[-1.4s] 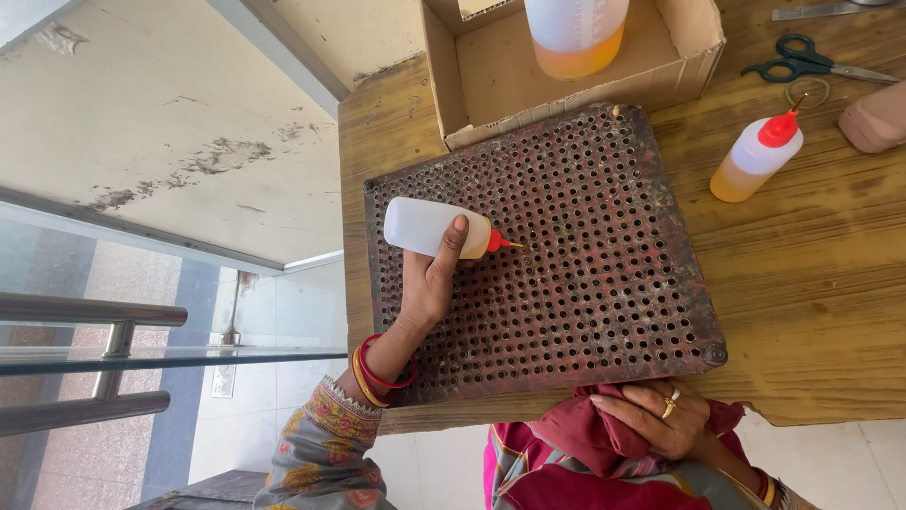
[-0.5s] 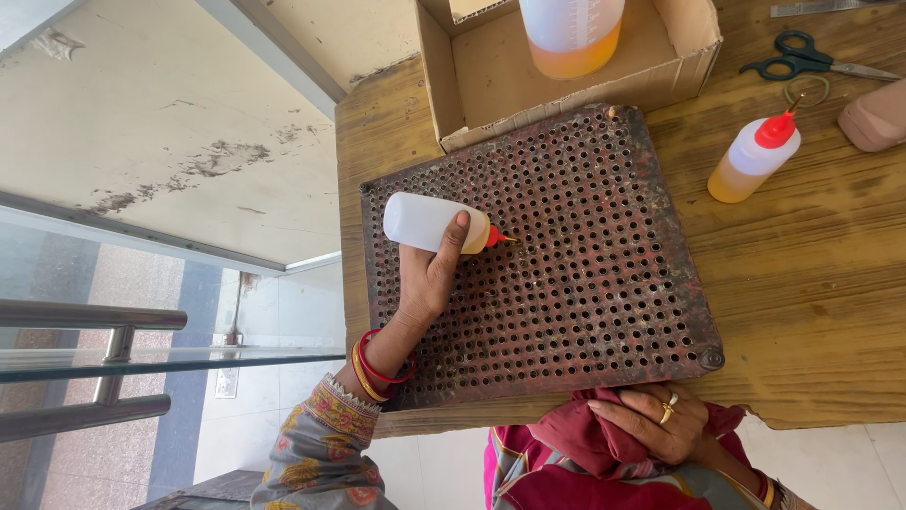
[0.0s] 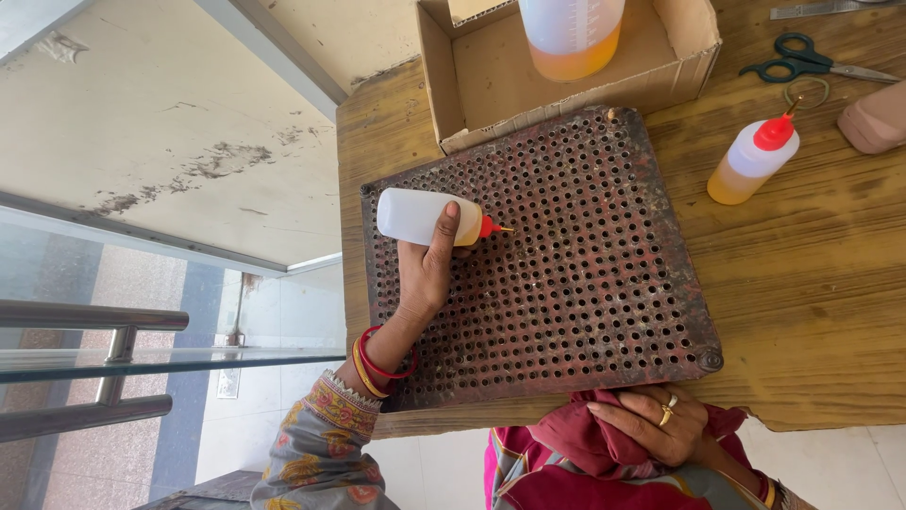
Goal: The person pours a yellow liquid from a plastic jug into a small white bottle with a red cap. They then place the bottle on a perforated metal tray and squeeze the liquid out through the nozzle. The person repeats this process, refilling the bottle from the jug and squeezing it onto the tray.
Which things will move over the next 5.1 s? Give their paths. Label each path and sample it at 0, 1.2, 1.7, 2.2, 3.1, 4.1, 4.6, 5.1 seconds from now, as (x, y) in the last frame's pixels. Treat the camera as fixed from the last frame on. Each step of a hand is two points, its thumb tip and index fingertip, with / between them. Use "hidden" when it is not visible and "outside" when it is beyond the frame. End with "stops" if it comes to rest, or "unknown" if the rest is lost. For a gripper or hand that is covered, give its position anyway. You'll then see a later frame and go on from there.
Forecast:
white plastic squeeze bottle: (428, 218) (425, 201) (426, 198) (422, 193) (422, 183) (415, 171) (414, 167) (413, 158)
red nozzle cap: (490, 227) (485, 209) (486, 208) (482, 200) (481, 190) (473, 175) (473, 171) (471, 160)
left hand: (450, 208)/(456, 210) (447, 190)/(456, 193) (453, 188)/(457, 193) (443, 182)/(451, 184) (443, 172)/(453, 177) (437, 158)/(448, 166) (431, 153)/(443, 161) (434, 143)/(446, 146)

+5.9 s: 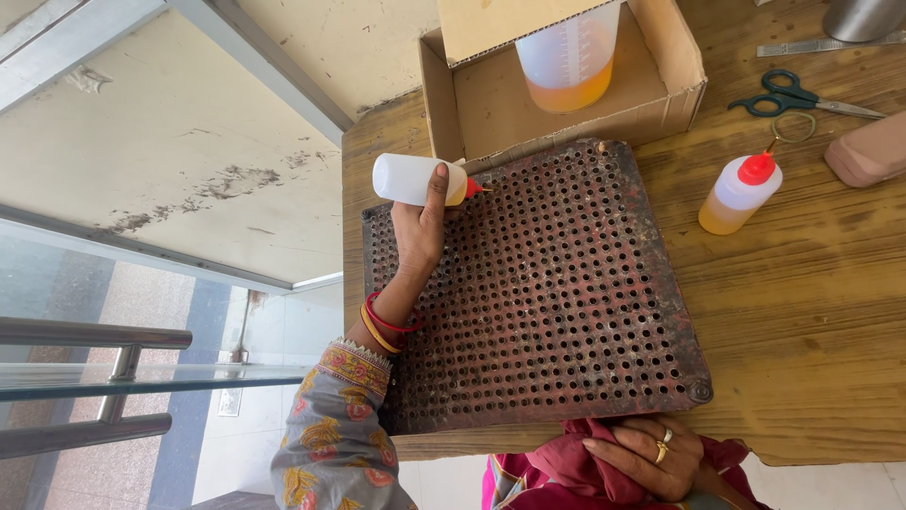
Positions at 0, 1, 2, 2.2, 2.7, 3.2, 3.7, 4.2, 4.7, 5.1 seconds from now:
white plastic squeeze bottle: (419, 181) (422, 173) (406, 184) (409, 183) (410, 187) (408, 191) (413, 195) (414, 198) stops
red nozzle cap: (474, 188) (474, 181) (462, 189) (463, 190) (464, 192) (462, 196) (468, 203) (469, 204) (465, 209) (469, 213)
left hand: (436, 170)/(445, 174) (440, 162)/(448, 169) (422, 171)/(433, 175) (425, 171)/(437, 177) (430, 174)/(439, 182) (423, 180)/(437, 184) (431, 183)/(438, 189) (436, 187)/(441, 196) (430, 190)/(441, 196) (435, 194)/(443, 198)
right hand: (609, 459)/(592, 434) (608, 478)/(594, 436) (605, 465)/(591, 433) (605, 463)/(590, 431) (606, 472)/(591, 429) (605, 462)/(589, 429) (606, 456)/(591, 427) (601, 461)/(589, 422) (607, 449)/(591, 419) (603, 441)/(589, 417)

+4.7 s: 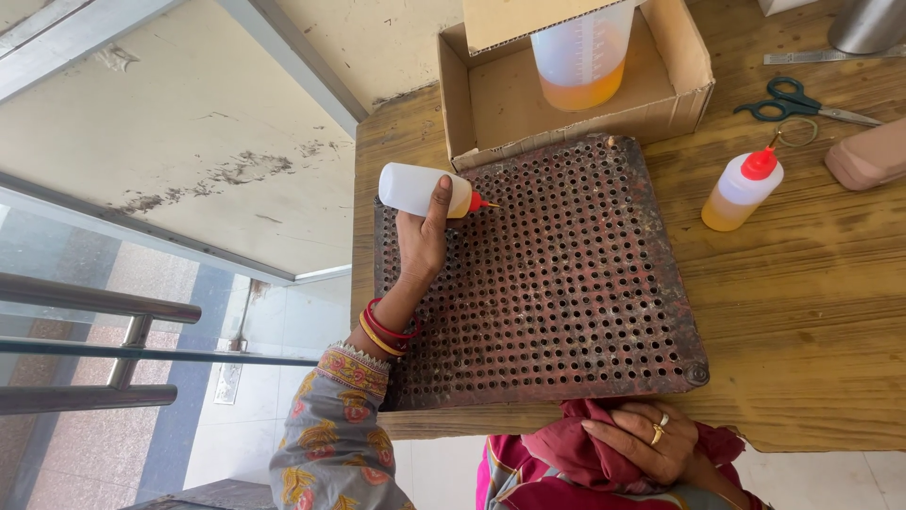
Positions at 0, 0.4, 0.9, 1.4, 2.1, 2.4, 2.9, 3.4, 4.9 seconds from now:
white plastic squeeze bottle: (425, 191) (426, 194) (427, 198) (429, 204) (430, 207) (429, 212) (428, 213) (431, 219) (436, 234)
red nozzle cap: (477, 201) (481, 205) (480, 209) (484, 215) (484, 218) (482, 224) (483, 225) (487, 233) (491, 247)
left hand: (444, 180)/(453, 187) (448, 184)/(455, 189) (446, 188)/(455, 195) (449, 196)/(456, 202) (454, 200)/(460, 207) (449, 206)/(456, 208) (447, 205)/(458, 208) (455, 214)/(460, 217) (458, 228)/(463, 235)
right hand: (609, 444)/(593, 414) (604, 437)/(592, 413) (602, 435)/(590, 413) stops

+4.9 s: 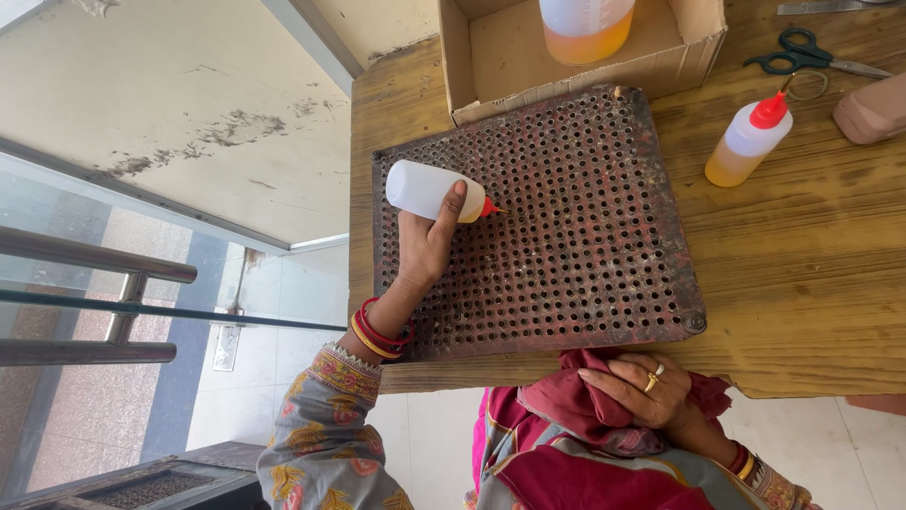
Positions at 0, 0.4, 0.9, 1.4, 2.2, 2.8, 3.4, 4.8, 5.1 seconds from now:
white plastic squeeze bottle: (433, 193) (431, 197) (433, 200) (431, 210) (432, 223) (435, 233) (434, 232) (437, 252) (435, 251)
red nozzle cap: (490, 207) (488, 212) (490, 215) (488, 223) (491, 235) (495, 245) (493, 244) (496, 263) (495, 263)
left hand: (456, 185)/(461, 195) (455, 191)/(459, 196) (459, 196)/(461, 200) (453, 203)/(458, 207) (455, 217)/(460, 216) (458, 227)/(462, 225) (456, 229)/(462, 226) (462, 250)/(465, 245) (458, 249)/(462, 243)

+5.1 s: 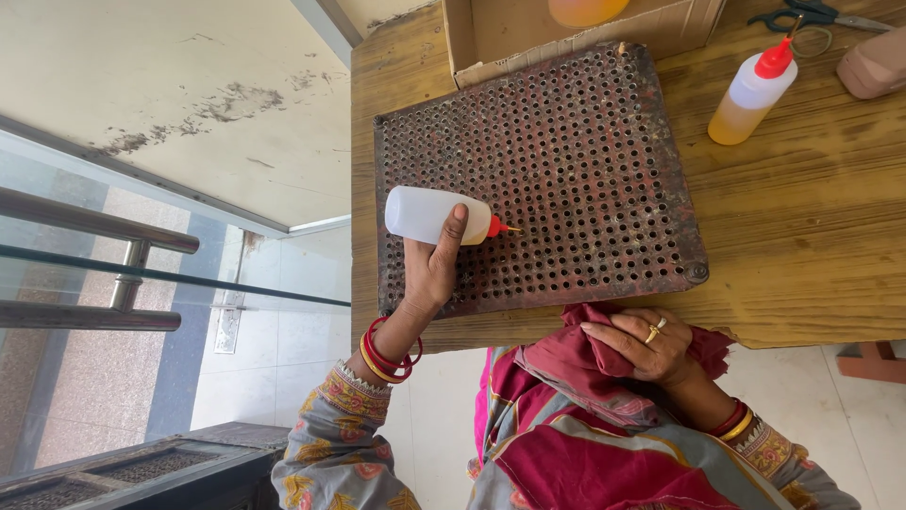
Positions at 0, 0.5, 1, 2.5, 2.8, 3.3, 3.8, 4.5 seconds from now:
white plastic squeeze bottle: (436, 215) (439, 225) (437, 225) (444, 244) (443, 244) (442, 249) (443, 250) (447, 254)
red nozzle cap: (497, 227) (500, 235) (498, 234) (504, 257) (504, 255) (505, 260) (504, 265) (509, 268)
left hand: (460, 210)/(463, 210) (464, 220)/(467, 219) (456, 221)/(457, 216) (468, 242)/(472, 238) (466, 240)/(471, 236) (469, 248)/(473, 245) (466, 249)/(473, 245) (472, 254)/(475, 246)

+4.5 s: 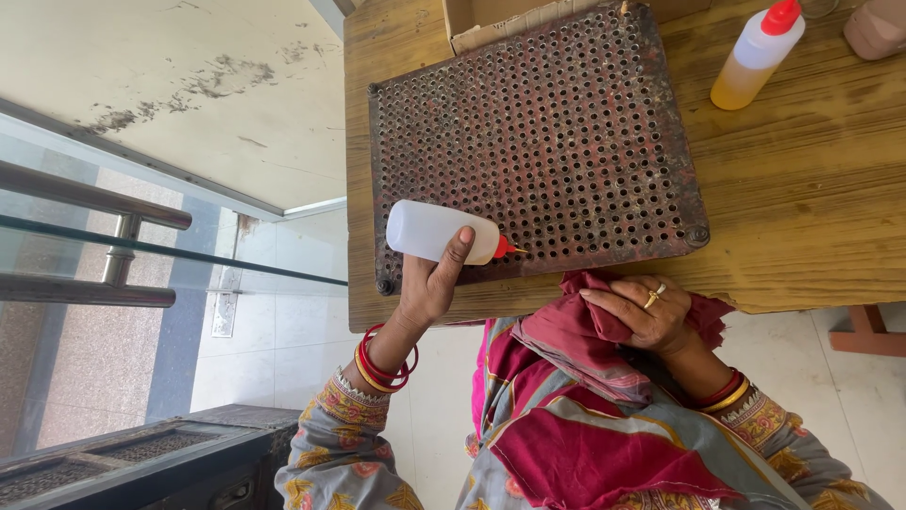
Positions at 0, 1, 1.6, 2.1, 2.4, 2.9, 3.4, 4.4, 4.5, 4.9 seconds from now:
white plastic squeeze bottle: (442, 234) (449, 233) (418, 181) (491, 81) (522, 29) (501, 22) (512, 40) (506, 50) (513, 51) (518, 47)
red nozzle cap: (505, 246) (511, 245) (487, 196) (545, 92) outside outside outside outside outside outside
maroon cloth: (586, 333) (867, 267) (781, 250) stops
left hand: (467, 232)/(471, 226) (473, 231)/(478, 229) (420, 168)/(461, 170) (486, 58)/(552, 103) (458, 47)/(534, 121) (529, 42)/outside (489, 15)/(535, 35) (524, 53)/(519, 18) (528, 52)/(523, 13) (536, 58)/(532, 18)
right hand: (592, 315)/(588, 289) (900, 171)/(898, 158) (847, 121)/outside (552, 117)/(548, 63) (558, 10)/outside outside outside outside (498, 7)/outside outside

